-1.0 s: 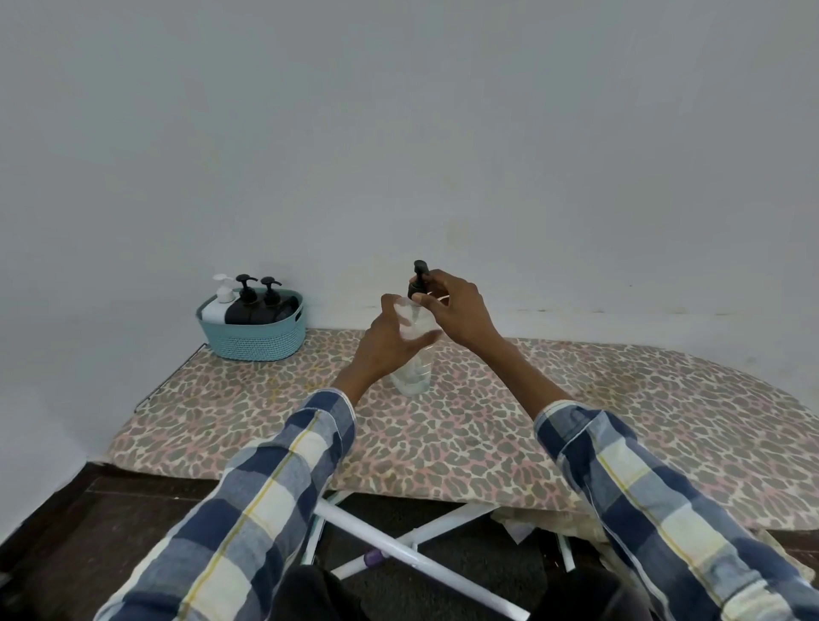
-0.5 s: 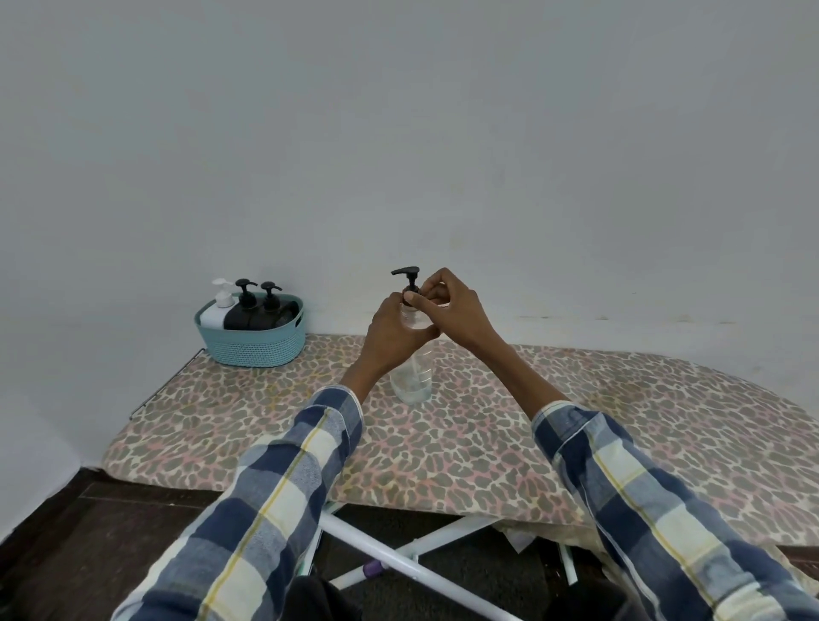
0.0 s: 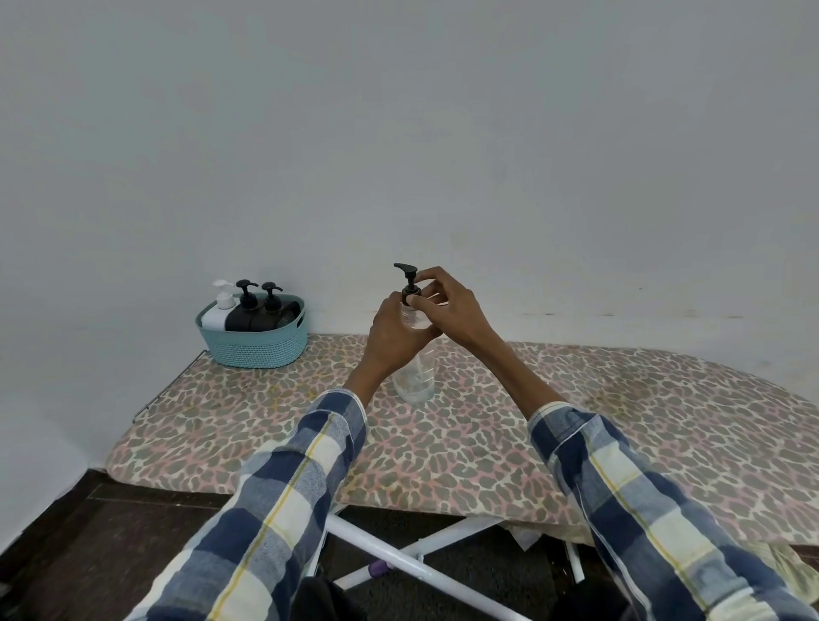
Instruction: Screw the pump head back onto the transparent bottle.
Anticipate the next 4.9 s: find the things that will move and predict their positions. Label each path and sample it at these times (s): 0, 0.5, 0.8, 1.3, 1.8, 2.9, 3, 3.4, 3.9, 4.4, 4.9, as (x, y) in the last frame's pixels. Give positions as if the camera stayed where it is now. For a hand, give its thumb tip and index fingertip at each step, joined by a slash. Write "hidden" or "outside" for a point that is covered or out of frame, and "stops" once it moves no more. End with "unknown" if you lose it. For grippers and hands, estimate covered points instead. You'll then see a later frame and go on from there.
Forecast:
right hand: (411, 299)/(414, 287) (413, 300)/(409, 290) (401, 302)/(421, 291) (399, 298)/(415, 293) (397, 303)/(408, 294) (406, 301)/(408, 291) (404, 301)/(409, 294) (404, 301)/(404, 292) (405, 303)/(406, 287) (408, 282)/(402, 279) (406, 280)/(408, 282)

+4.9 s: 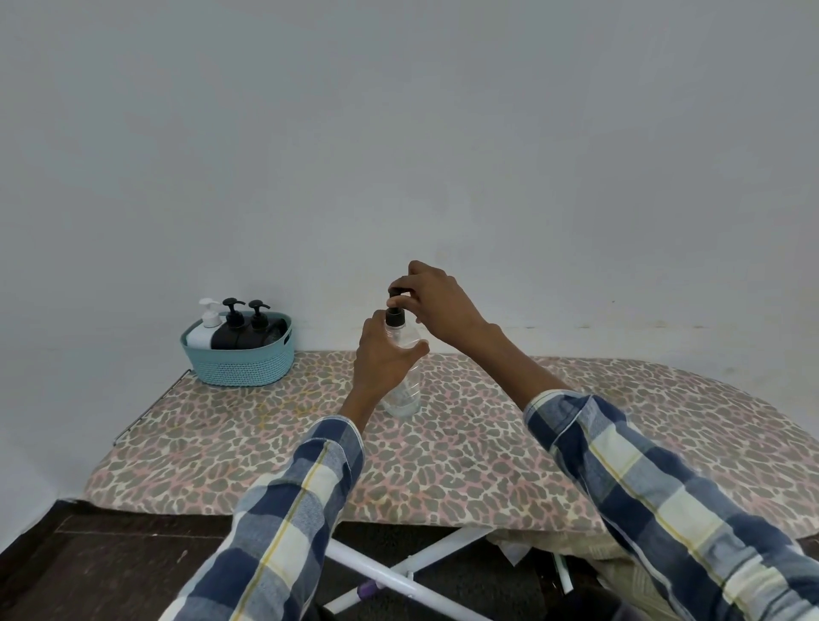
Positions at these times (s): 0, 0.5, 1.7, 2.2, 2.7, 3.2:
black pump head: (395, 306) (392, 302) (392, 305) (469, 281) (621, 273) (635, 277)
transparent plastic bottle: (401, 371) (399, 370) (397, 371) (459, 345) (611, 335) (623, 333)
left hand: (426, 340)/(396, 319) (417, 342)/(393, 307) (397, 290)/(397, 293) (430, 301)/(430, 301) (532, 364)/(531, 346) (535, 372)/(535, 354)
right hand: (392, 296)/(394, 298) (424, 300)/(419, 297) (377, 378)/(411, 339) (439, 349)/(479, 328) (588, 334)/(632, 324) (603, 333)/(644, 325)

